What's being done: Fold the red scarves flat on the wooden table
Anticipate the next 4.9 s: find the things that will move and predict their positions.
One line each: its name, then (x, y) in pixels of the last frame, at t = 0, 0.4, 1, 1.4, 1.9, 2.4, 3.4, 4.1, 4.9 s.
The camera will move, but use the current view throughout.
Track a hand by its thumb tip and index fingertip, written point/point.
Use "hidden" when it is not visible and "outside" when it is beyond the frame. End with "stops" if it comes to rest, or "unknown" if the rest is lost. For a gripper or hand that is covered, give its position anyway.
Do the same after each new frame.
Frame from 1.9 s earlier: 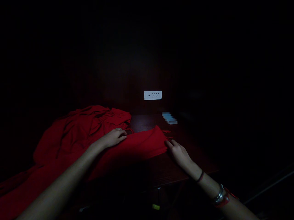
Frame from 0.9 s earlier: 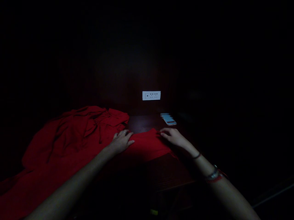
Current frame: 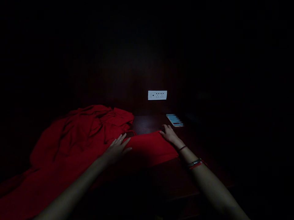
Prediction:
red fringed scarf: (117, 158) (106, 163) (100, 160) (94, 162) (101, 158) (110, 155) (106, 160) (116, 152) (122, 151)
left hand: (129, 148)/(129, 138) (109, 147)/(109, 144) unknown
right hand: (161, 132)/(162, 127) (165, 139)/(162, 132) (167, 141)/(163, 137) (148, 146)/(145, 137) (164, 147)/(161, 138) (154, 146)/(152, 137) (140, 140)/(139, 137) (140, 137)/(138, 130) (137, 144)/(138, 136)

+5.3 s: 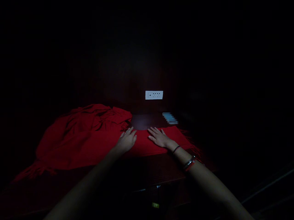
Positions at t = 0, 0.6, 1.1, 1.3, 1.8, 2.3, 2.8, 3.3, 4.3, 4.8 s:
left hand: (135, 138)/(135, 133) (143, 138)/(139, 132) (142, 145)/(142, 137) (145, 137)/(143, 130) (139, 136)/(136, 131) (141, 140)/(139, 134) (145, 135)/(143, 130) (143, 139)/(139, 131) (76, 142)/(66, 137) (77, 148)/(86, 140)
right hand: (149, 137)/(148, 130) (172, 129)/(172, 124) (169, 141)/(169, 133) (159, 136)/(159, 129) (169, 133)/(170, 128) (163, 139)/(162, 133) (152, 135)/(152, 129) (164, 136)/(164, 129) (132, 136)/(130, 132) (93, 138)/(84, 130)

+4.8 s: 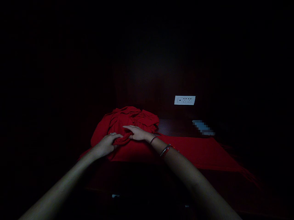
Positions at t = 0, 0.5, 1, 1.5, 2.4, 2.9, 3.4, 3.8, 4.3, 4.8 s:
red fringed scarf: (149, 150) (154, 153) (155, 152) (159, 152) (157, 151) (158, 153) (179, 142) (192, 148) (192, 151) (192, 152)
left hand: (118, 145)/(124, 139) (122, 150)/(125, 138) (129, 165)/(133, 149) (144, 176)/(156, 171) (135, 163)/(138, 154) (139, 166)/(143, 168) (179, 145)/(180, 144) (193, 154)/(191, 150) (174, 152)/(173, 144) (171, 150)/(174, 144)
right hand: (129, 137)/(123, 129) (140, 146)/(134, 139) (155, 138)/(153, 138) (148, 145)/(151, 136) (168, 156)/(166, 165) (149, 144)/(150, 144) (174, 120)/(173, 115) (202, 133)/(199, 128) (213, 131)/(209, 127) (213, 140)/(214, 132)

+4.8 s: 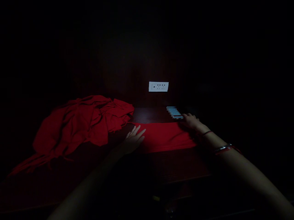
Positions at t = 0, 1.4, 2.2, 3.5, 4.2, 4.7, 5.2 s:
left hand: (142, 138)/(146, 132) (147, 133)/(146, 126) (144, 134)/(141, 127) (139, 134)/(138, 127) (143, 153)/(143, 135) (129, 128)/(129, 130) (132, 125)/(133, 128)
right hand: (181, 123)/(182, 116) (171, 128)/(174, 122) (157, 133)/(157, 123) (173, 128)/(172, 123) (180, 136)/(181, 128) (154, 148)/(146, 138) (149, 150)/(140, 137)

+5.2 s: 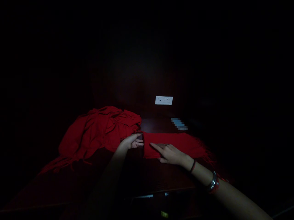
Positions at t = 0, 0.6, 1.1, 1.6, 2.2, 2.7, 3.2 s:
red fringed scarf: (171, 144) (158, 141) (159, 145) (159, 139) (138, 122) (147, 155) (144, 151)
left hand: (142, 134)/(142, 136) (143, 125)/(141, 122) (145, 127)/(144, 124) (131, 125)/(128, 116) (88, 100)/(91, 90) (106, 179)/(125, 152) (129, 160)/(133, 160)
right hand: (158, 157)/(150, 144) (151, 125)/(149, 122) (151, 129)/(149, 129) (163, 118)/(162, 120) (190, 104)/(190, 102) (181, 150)/(169, 135) (168, 154)/(165, 156)

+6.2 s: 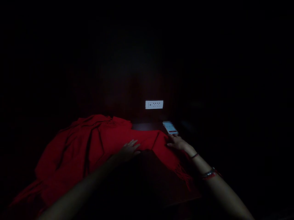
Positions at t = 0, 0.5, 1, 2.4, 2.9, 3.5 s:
red fringed scarf: (129, 138) (126, 141) (125, 143) (123, 141) (122, 139) (124, 141)
left hand: (139, 152)/(140, 145) (137, 152)/(139, 150) (144, 170)/(145, 174) (138, 165)/(141, 158) (136, 161)/(137, 157) (147, 154)/(145, 144)
right hand: (168, 143)/(168, 134) (167, 159)/(166, 157) unknown

